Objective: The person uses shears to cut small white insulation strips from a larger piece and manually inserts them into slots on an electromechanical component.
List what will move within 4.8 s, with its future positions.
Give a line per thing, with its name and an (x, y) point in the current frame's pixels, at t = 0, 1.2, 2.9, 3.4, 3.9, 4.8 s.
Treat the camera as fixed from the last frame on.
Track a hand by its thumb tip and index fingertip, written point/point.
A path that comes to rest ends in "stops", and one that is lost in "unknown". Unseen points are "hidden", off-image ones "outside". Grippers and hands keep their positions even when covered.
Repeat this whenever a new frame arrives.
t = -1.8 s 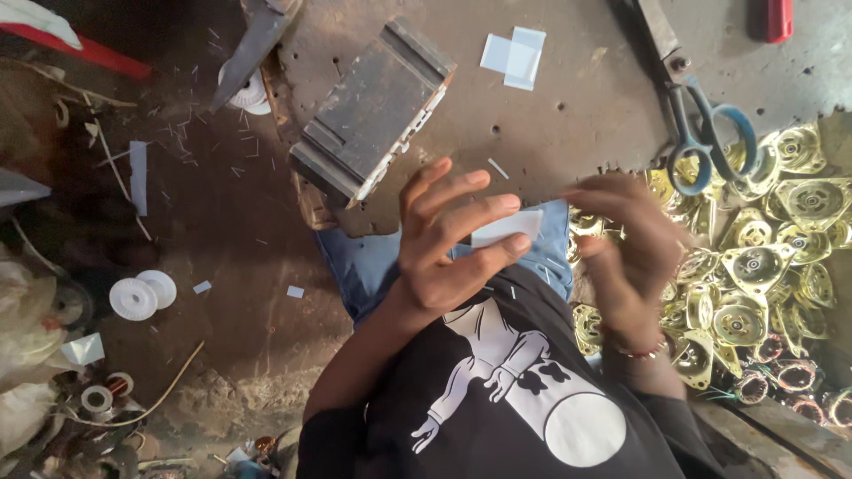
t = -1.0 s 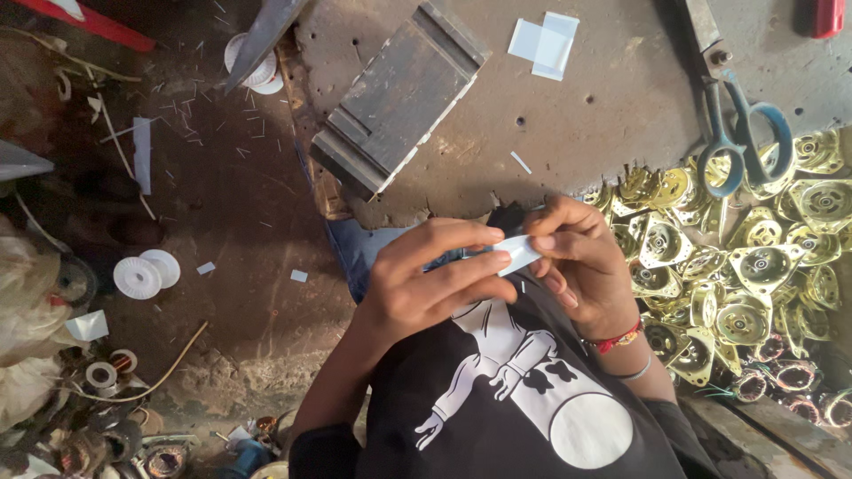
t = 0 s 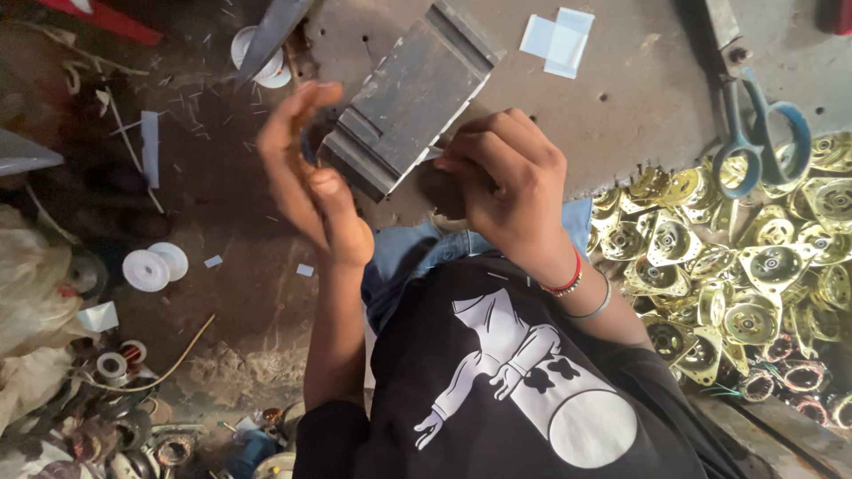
blue-handled shears: (737, 71) (737, 71) (737, 71) (737, 71) (717, 83) (628, 265)
white insulation piece: hidden hidden hidden (592, 96) (601, 107) (595, 130)
left hand: (321, 179)/(300, 99) (321, 190)/(347, 93) (433, 182)/(284, 116) (373, 230)/(288, 163) (577, 110)/(599, 48) (590, 128)/(578, 120)
right hand: (449, 159)/(457, 152) (435, 147)/(478, 151) unknown

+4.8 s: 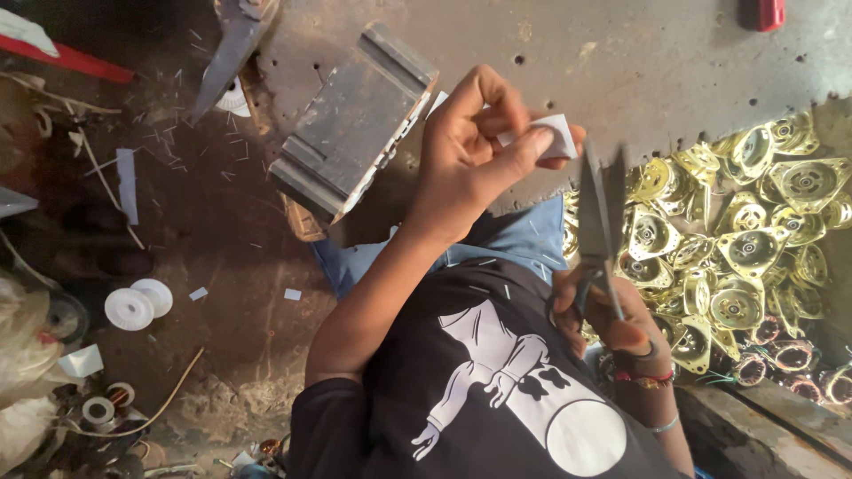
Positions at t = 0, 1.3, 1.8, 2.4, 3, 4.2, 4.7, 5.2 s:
blue-handled shears: (599, 263) (566, 271) (623, 270) (574, 278) (558, 269) (694, 85) stops
grey slotted metal stator core: (354, 124) (354, 124) (354, 124) (354, 124) (354, 124) (354, 124) (354, 124) (372, 123)
white insulation piece: (549, 137) (557, 171) (552, 154) (562, 171) (551, 169) (530, 245) (473, 216) (419, 144)
left hand: (544, 135)/(532, 129) (553, 174)/(567, 150) (546, 153)/(546, 137) (551, 168)/(567, 145) (547, 169)/(568, 150) (504, 264)/(519, 244) (448, 256)/(440, 247) (271, 111)/(330, 81)
right hand: (650, 335)/(565, 304) (535, 321)/(547, 307) (619, 339)/(579, 297) (572, 330)/(549, 309) (536, 324)/(536, 306) (556, 245)/(549, 233) (475, 231)/(498, 212) (444, 150)/(438, 148)

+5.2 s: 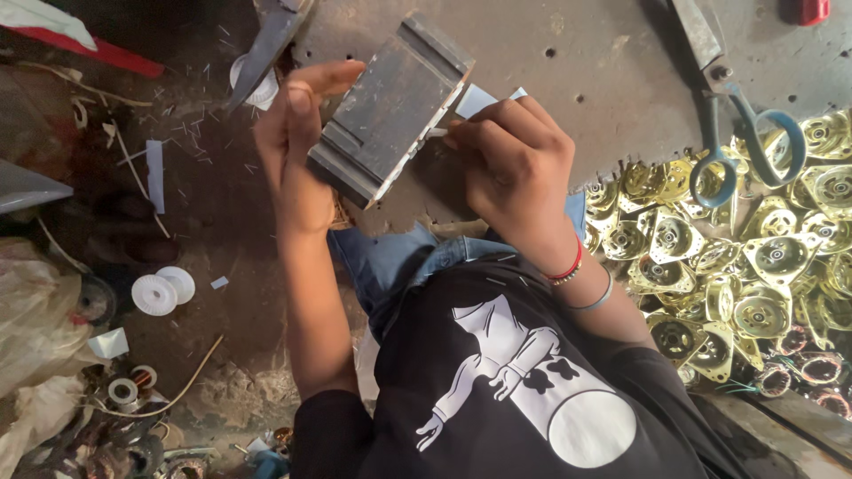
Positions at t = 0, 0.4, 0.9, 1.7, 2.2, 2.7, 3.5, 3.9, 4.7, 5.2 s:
grey slotted metal stator core: (391, 110) (389, 100) (386, 102) (383, 104) (386, 93) (386, 95) (388, 87) stops
left hand: (293, 96)/(351, 69) (291, 84)/(353, 65) (292, 93)/(345, 58) (276, 103)/(341, 70) (268, 91)/(325, 70) (277, 77)/(330, 71) (487, 247)/(484, 214) (533, 129)/(516, 68) (524, 158)/(519, 134) (519, 175)/(517, 151)
right hand: (462, 140)/(456, 137) (428, 146)/(443, 134) (435, 122)/(457, 112) (589, 14)/outside (630, 91)/(628, 78) (620, 105)/(618, 85) (623, 105)/(621, 86) (620, 109)/(618, 89) (623, 106)/(625, 84) (621, 111)/(628, 85)

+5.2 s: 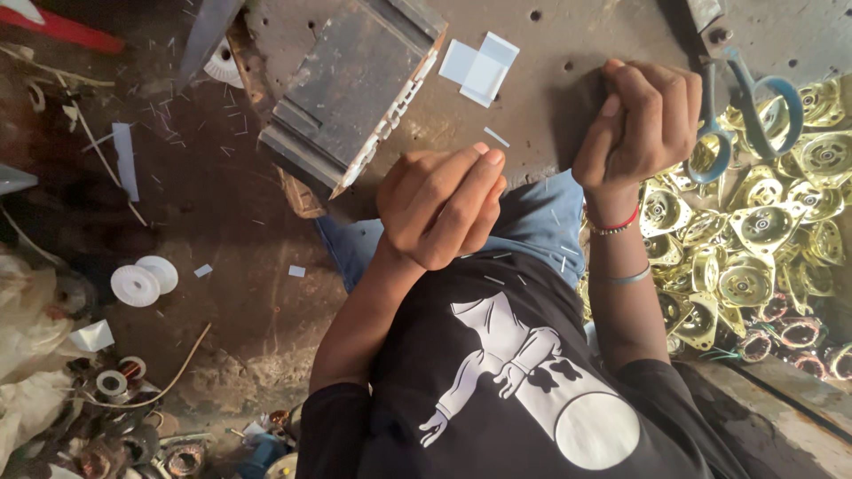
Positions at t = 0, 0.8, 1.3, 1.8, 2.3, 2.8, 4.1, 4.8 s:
blue-handled shears: (719, 45) (719, 45) (719, 45) (719, 45) (713, 136) (646, 243) (583, 273) (586, 276)
white insulation piece: hidden hidden hidden (518, 229) (520, 152) (550, 170) (539, 171) (558, 179)
left hand: (501, 171)/(497, 147) (415, 138)/(412, 133) (466, 154)/(470, 158) (484, 231)/(484, 212) (499, 182)/(485, 134) (542, 188)/(531, 148) (531, 164)/(544, 132) (552, 185)/(562, 155)
right hand: (609, 93)/(616, 65) (610, 97)/(627, 52) (616, 81)/(634, 31) (762, 114)/(780, 106) (661, 217)/(730, 166) (624, 276)/(603, 260) (603, 338)/(557, 310) (598, 341)/(565, 308)

